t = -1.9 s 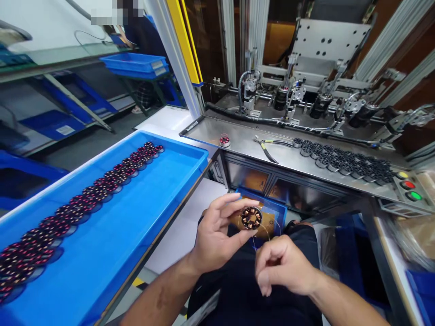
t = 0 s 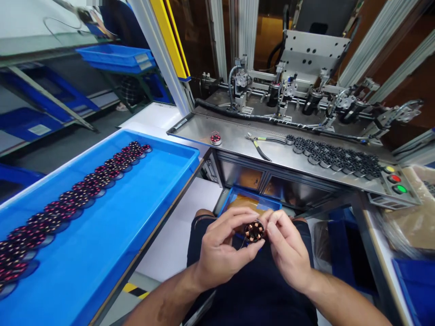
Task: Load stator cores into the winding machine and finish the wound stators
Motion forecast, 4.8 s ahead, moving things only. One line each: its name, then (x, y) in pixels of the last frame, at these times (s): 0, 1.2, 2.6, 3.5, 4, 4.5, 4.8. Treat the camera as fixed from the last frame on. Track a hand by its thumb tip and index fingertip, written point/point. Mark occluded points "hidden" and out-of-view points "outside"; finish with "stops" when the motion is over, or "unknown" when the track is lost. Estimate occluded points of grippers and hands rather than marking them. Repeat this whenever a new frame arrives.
copper-wound stator: (254, 232) (250, 232) (258, 247) (261, 236) (266, 227) (269, 242) (269, 230)
left hand: (260, 242)/(259, 219) (259, 246)/(256, 219) (265, 272)/(265, 233) (273, 273)/(257, 211) (255, 243)/(267, 224) (253, 241)/(271, 238) (263, 262)/(261, 230)
right hand: (271, 224)/(270, 236) (267, 232)/(267, 238) (271, 280)/(263, 260) (279, 239)/(275, 243) (285, 232)/(281, 240) (289, 248)/(282, 249) (289, 234)/(285, 241)

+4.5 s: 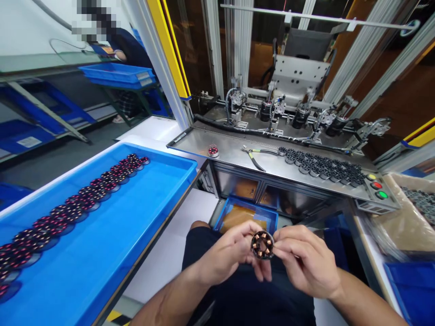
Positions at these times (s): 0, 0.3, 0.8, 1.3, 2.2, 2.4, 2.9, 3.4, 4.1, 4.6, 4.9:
copper-wound stator: (262, 244) (263, 233) (266, 243) (266, 243) (260, 240) (261, 245) (264, 235) (260, 231) (267, 236) (275, 237) (273, 232)
left hand: (248, 244)/(264, 242) (257, 263)/(256, 234) (262, 251)/(270, 245) (262, 252)/(264, 237) (261, 259)/(250, 230) (259, 264)/(253, 241) (261, 264)/(258, 234) (259, 237)/(273, 227) (261, 249)/(257, 228) (267, 250)/(277, 217) (271, 246)/(271, 223)
right hand: (280, 248)/(274, 250) (280, 237)/(276, 243) (286, 248)/(277, 251) (280, 251)/(277, 244) (268, 230)/(268, 242) (273, 230)/(272, 240) (285, 241)/(279, 245) (287, 232)/(283, 240) (289, 224)/(288, 239) (294, 225)/(291, 235) (294, 223)/(293, 231)

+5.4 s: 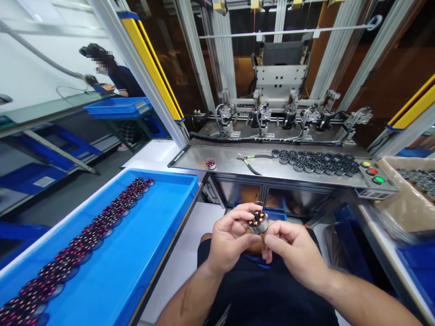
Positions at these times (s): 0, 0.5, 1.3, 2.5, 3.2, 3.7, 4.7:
copper-wound stator: (258, 222) (273, 229) (262, 229) (266, 237) (242, 237) (209, 223) (238, 222)
green-and-black wire cutters: (250, 162) (250, 162) (250, 162) (250, 162) (250, 162) (247, 162) (272, 258)
left hand: (259, 239)/(252, 220) (245, 216)/(241, 199) (264, 239)/(260, 219) (263, 248)/(273, 229) (245, 249)/(246, 230) (213, 230)/(211, 212) (242, 231)/(237, 214)
right hand: (268, 236)/(268, 249) (278, 241)/(268, 218) (269, 238)/(273, 242) (278, 244)/(274, 246) (254, 241)/(250, 243) (244, 169)/(248, 156) (271, 276)/(261, 242)

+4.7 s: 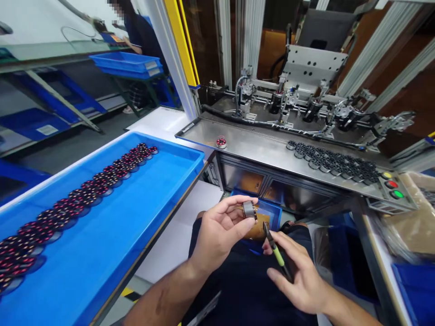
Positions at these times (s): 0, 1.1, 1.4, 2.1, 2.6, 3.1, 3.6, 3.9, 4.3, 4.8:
copper-wound stator: (249, 210) (252, 221) (251, 223) (254, 226) (256, 228) (254, 226) (253, 224) (253, 226) (252, 225) (246, 222)
green-and-black wire cutters: (277, 253) (276, 256) (274, 253) (275, 250) (277, 245) (294, 250) (285, 265) (282, 260) (281, 256) (291, 245)
left hand: (254, 221)/(250, 201) (250, 224)/(253, 213) (249, 227)/(253, 218) (252, 232)/(255, 220) (253, 237)/(257, 225) (250, 238)/(257, 224) (244, 233)/(246, 221) (246, 236)/(248, 223) (245, 237)/(243, 218) (241, 229)/(249, 224)
right hand: (272, 269)/(269, 234) (277, 270)/(267, 236) (275, 264)/(265, 233) (277, 262)/(268, 227) (278, 257)/(268, 227) (298, 268)/(287, 231) (297, 296)/(286, 248) (293, 292)/(282, 244) (287, 281)/(276, 236) (293, 268)/(290, 231)

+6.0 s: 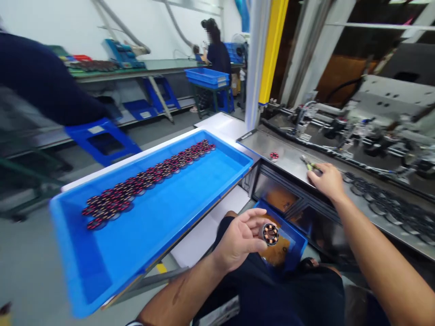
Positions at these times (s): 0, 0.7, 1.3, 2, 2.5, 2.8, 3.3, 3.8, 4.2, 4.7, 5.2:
red-wound stator: (274, 156) (274, 156) (274, 156) (281, 159) (300, 200) (320, 245) (329, 256) (325, 252) (322, 260) (316, 252) (318, 253)
green-and-black wire cutters: (312, 167) (315, 167) (311, 167) (311, 169) (320, 173) stops
left hand: (266, 252)/(263, 214) (140, 198)/(139, 190) (237, 158)/(236, 148) (283, 166)/(287, 154) (303, 207)/(299, 173) (313, 253)/(329, 222) (322, 266)/(341, 239) (321, 265)/(331, 229) (328, 282)/(327, 234) (324, 273)/(329, 241) (333, 279)/(333, 245)
right hand: (310, 172)/(313, 167) (310, 172)/(314, 167) (307, 170)/(312, 167) (309, 172)/(313, 168) (327, 183)/(317, 182) (340, 259)/(337, 277) (332, 302)/(312, 280) (361, 284)/(334, 278) (340, 280)/(337, 296) (330, 274)/(325, 279) (337, 269)/(336, 279)

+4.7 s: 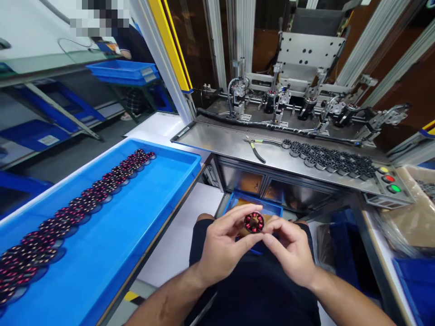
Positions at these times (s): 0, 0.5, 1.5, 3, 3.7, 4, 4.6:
red-wound stator: (254, 222) (254, 222) (253, 230) (249, 232) (256, 242) (259, 240) (257, 235)
left hand: (261, 237)/(258, 208) (265, 239)/(261, 211) (262, 242)/(260, 219) (257, 249)/(257, 222) (264, 264)/(266, 232) (266, 263)/(270, 238) (270, 256)/(259, 221)
right hand: (265, 236)/(266, 240) (270, 229)/(272, 237) (271, 218)/(271, 229) (269, 238)/(264, 240) (267, 268)/(257, 251) (265, 264)/(259, 255) (278, 247)/(270, 243)

